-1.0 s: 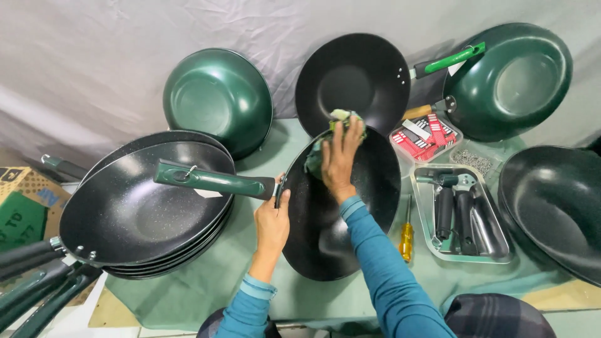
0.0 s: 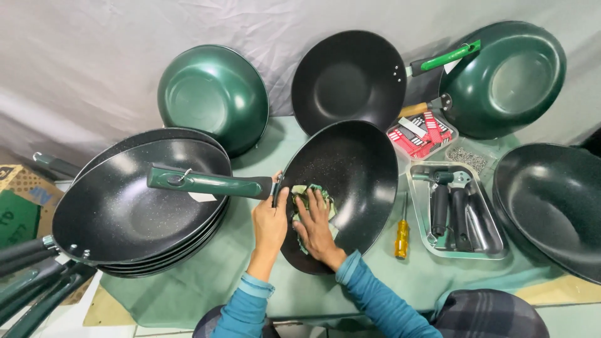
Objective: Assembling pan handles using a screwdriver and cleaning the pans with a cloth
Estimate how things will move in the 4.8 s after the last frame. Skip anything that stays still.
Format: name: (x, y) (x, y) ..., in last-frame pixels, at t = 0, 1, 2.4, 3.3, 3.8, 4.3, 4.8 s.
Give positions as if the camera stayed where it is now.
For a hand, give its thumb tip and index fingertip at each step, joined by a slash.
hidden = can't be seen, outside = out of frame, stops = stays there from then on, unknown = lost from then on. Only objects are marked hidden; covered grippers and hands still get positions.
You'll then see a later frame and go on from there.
green patterned cloth: (314, 208) (305, 203) (292, 149) (353, 131) (389, 182) (324, 231) (296, 191)
left hand: (289, 183)/(288, 192) (284, 189)/(293, 199) (279, 195)/(286, 204) (282, 192)/(288, 202) (279, 194)/(285, 197) stops
right hand: (294, 221)/(295, 197) (305, 206)/(300, 190) (295, 145)/(282, 133) (345, 133)/(340, 116) (387, 179)/(390, 163) (330, 243)/(315, 216) (285, 206)/(283, 179)

